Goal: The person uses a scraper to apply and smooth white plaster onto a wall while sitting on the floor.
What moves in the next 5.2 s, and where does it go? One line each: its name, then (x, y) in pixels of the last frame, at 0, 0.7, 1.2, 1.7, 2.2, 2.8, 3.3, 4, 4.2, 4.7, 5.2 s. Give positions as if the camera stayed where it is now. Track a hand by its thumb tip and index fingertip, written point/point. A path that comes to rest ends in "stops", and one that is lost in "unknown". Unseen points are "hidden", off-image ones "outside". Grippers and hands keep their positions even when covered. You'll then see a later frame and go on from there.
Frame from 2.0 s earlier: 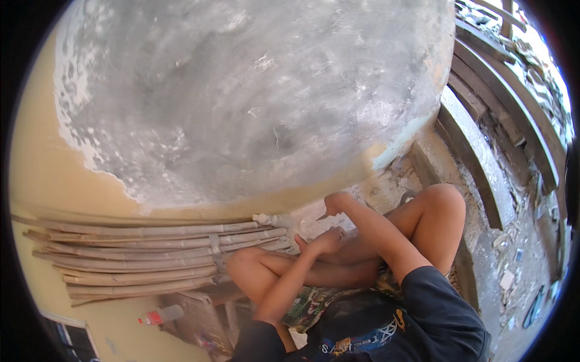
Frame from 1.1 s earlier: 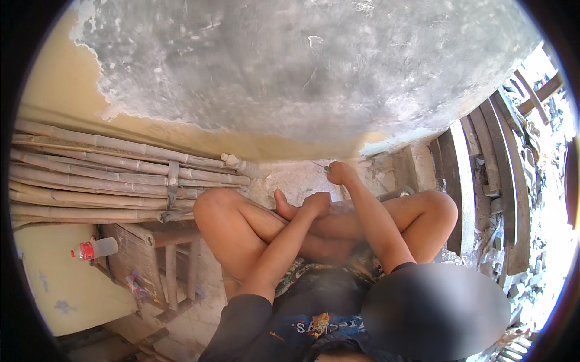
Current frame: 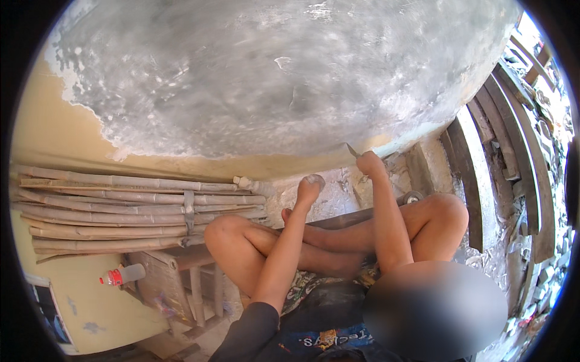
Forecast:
metal scraper with dark green handle: (356, 155) (319, 197) hidden hidden hidden (348, 168) (344, 194) (335, 183) (310, 170) (311, 162) (308, 163)
small grayish piece of sandpaper: (316, 180) (304, 163) (319, 160) (338, 158) (338, 154) (272, 188) (289, 195) (283, 208) (285, 204) (290, 197) (290, 202)
left hand: (324, 180)/(324, 180) (302, 158)/(300, 155) (319, 154)/(316, 148) (329, 153)/(331, 148) (331, 150)/(335, 147) (273, 182)/(274, 178) (281, 192)/(283, 188) (282, 199)/(285, 197) (285, 204)/(287, 201) (284, 199)/(286, 194) (288, 204)/(290, 200)
right hand: (359, 162)/(361, 163) (327, 199)/(327, 200) (321, 201)/(322, 201) (321, 201)/(324, 201) (323, 202)/(323, 202) (358, 177)/(361, 179) (352, 198)/(357, 196) (343, 192)/(343, 192) (312, 176)/(308, 170) (317, 169)/(314, 162) (312, 170)/(310, 165)

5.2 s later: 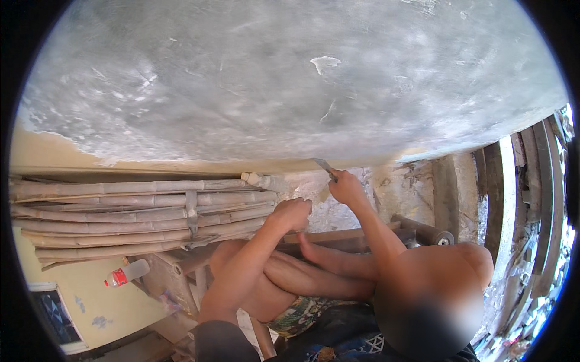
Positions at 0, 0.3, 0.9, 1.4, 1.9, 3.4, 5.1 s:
metal scraper with dark green handle: (328, 169) (340, 169) (336, 169) (340, 174) (353, 178) (315, 162) (308, 169)
small grayish piece of sandpaper: (305, 215) (331, 192) (326, 193) (321, 194) (310, 194) (297, 222) (308, 225)
left hand: (303, 219)/(305, 213) (327, 208)/(324, 205) (335, 208)/(335, 201) (335, 202)/(335, 195) (314, 204)/(299, 194) (297, 221)/(285, 221) (306, 238)/(298, 216)
right hand: (333, 180)/(331, 171) (347, 175)/(344, 167) (345, 177)/(340, 169) (345, 183)/(338, 176) (361, 191)/(354, 175) (325, 178)/(313, 168) (314, 182)/(308, 169)

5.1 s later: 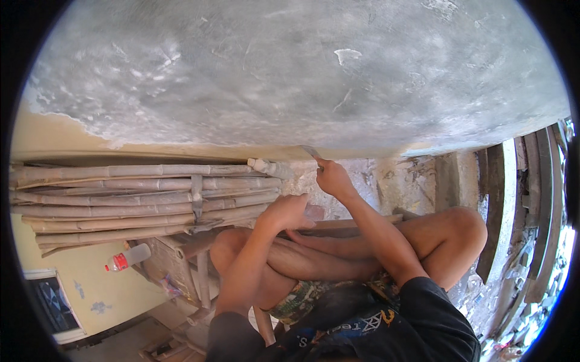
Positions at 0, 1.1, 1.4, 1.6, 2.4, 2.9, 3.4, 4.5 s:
metal scraper with dark green handle: (315, 157) (315, 167) (313, 164) (311, 162) (307, 161) (308, 162) (306, 162) (298, 163)
left hand: (311, 225)/(304, 203) (312, 223)/(303, 205) (311, 220)/(302, 205) (313, 221)/(303, 207) (314, 227)/(304, 208) (319, 228)/(301, 212) (319, 230)/(304, 213) (317, 237)/(295, 225)
right hand: (320, 171)/(315, 157) (315, 166)/(312, 170) (311, 165)/(313, 166) (308, 164)/(311, 163) (305, 167)/(304, 156) (304, 167)/(303, 159) (303, 169)/(302, 161) (292, 171)/(294, 163)

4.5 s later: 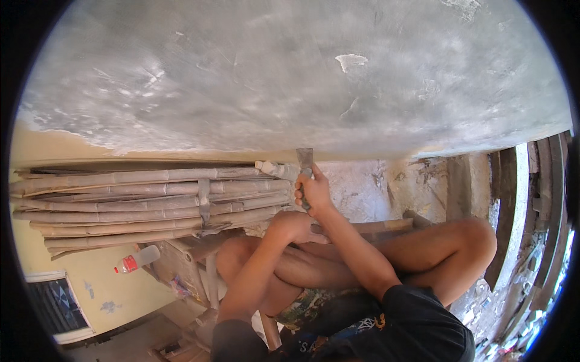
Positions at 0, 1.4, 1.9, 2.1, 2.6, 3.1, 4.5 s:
metal scraper with dark green handle: (306, 167) (308, 165) (307, 166) (310, 166) (315, 165) (319, 166) (355, 177)
left hand: (325, 244)/(303, 230) (307, 243)/(303, 233) (310, 243)/(304, 231) (309, 244)/(302, 233) (307, 244)/(304, 232) (309, 243)/(305, 230) (317, 246)/(314, 228)
right hand: (300, 176)/(302, 167) (302, 170)/(302, 164) (302, 170)/(303, 160) (304, 172)/(306, 162) (309, 171)/(309, 163) (314, 174)/(314, 162) (337, 193)/(335, 186)

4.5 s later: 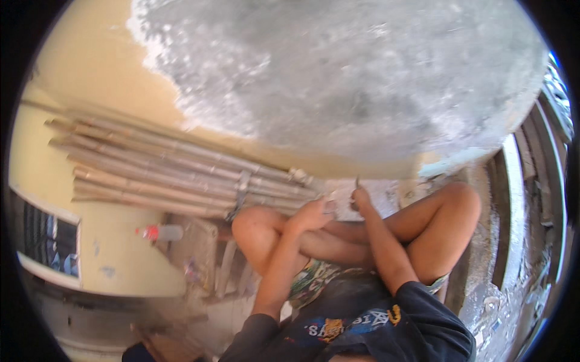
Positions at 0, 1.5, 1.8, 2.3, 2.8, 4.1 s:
metal scraper with dark green handle: (357, 188) (340, 173) (340, 172) (332, 169) stops
small grayish piece of sandpaper: (329, 206) (286, 201) (285, 200) (286, 201) (289, 203) (296, 209)
left hand: (322, 219)/(320, 208) (291, 206)/(283, 200) (290, 205)/(281, 200) (292, 207)/(282, 201) (293, 208)/(285, 202) (300, 213)/(291, 207)
right hand: (342, 199)/(341, 195) (345, 180)/(348, 179) (340, 181)/(341, 180) (334, 177)/(333, 169) (329, 176)/(329, 167) (333, 175)/(335, 176)

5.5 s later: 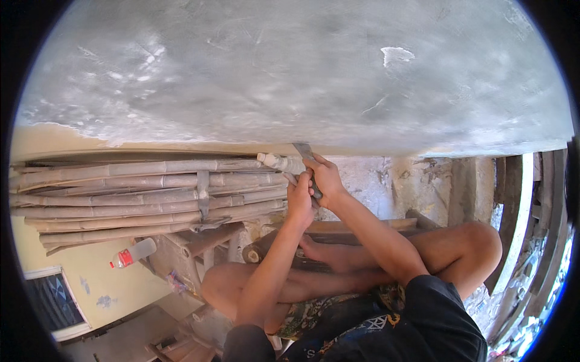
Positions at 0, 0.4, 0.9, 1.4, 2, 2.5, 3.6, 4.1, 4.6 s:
right hand: (307, 163)/(302, 158) (306, 166)/(304, 156) (303, 170)/(301, 155) (302, 172)/(301, 156) (297, 172)/(297, 155) (301, 171)/(299, 156) stops

